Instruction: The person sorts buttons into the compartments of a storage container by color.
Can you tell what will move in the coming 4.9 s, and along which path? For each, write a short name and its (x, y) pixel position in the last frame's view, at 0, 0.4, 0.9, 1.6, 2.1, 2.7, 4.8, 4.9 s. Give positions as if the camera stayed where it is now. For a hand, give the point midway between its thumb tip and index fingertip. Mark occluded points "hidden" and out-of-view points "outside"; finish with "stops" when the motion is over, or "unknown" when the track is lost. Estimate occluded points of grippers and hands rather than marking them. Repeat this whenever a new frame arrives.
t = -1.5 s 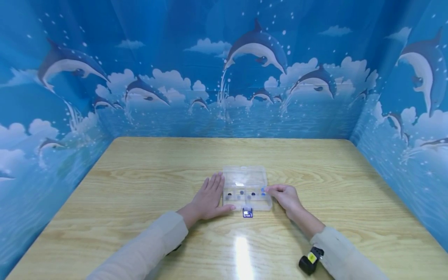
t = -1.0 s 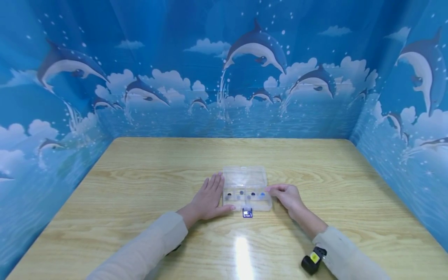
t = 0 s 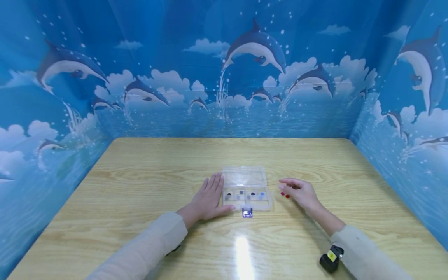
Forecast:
right hand: (280, 184) (284, 186) (285, 189) (287, 194) (287, 195) (287, 196) (291, 193) (291, 193)

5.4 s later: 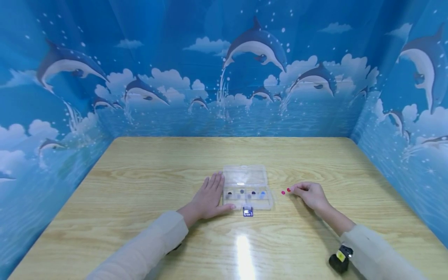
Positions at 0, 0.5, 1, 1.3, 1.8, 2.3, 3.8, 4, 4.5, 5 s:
red button: (289, 190) (287, 188) (283, 188) (281, 187) (275, 187) (270, 186) (250, 188) (247, 190) (240, 195) (239, 197)
right hand: (291, 191) (291, 190) (286, 188) (284, 188) (277, 187) (272, 187) (253, 188) (249, 190) (243, 194) (241, 196)

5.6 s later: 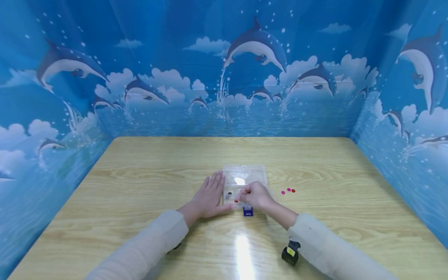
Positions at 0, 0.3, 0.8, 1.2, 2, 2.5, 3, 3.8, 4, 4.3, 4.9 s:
right hand: (237, 199) (238, 197) (246, 188) (253, 188) (271, 185) (280, 184) (282, 186) (288, 184) (289, 184) (292, 185) (294, 189)

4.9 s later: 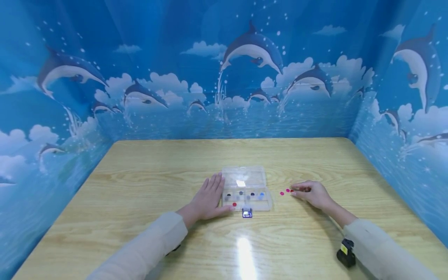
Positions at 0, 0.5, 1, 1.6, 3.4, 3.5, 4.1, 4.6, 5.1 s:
red button: (292, 191) (292, 190) (292, 191) (293, 190) (291, 185) (291, 185) (288, 184) (283, 185) (277, 185)
right hand: (292, 189) (292, 190) (292, 191) (293, 191) (294, 187) (293, 187) (291, 186) (284, 187) (278, 187)

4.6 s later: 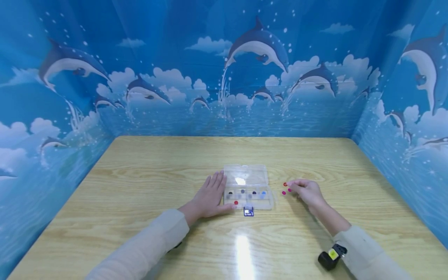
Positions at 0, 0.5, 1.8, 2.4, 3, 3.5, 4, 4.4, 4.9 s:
red button: (286, 184) (280, 184) (258, 187) (248, 193) (241, 200) (240, 204) stops
right hand: (287, 186) (281, 186) (261, 189) (251, 193) (244, 200) (242, 200) (250, 191) (258, 190) (267, 186)

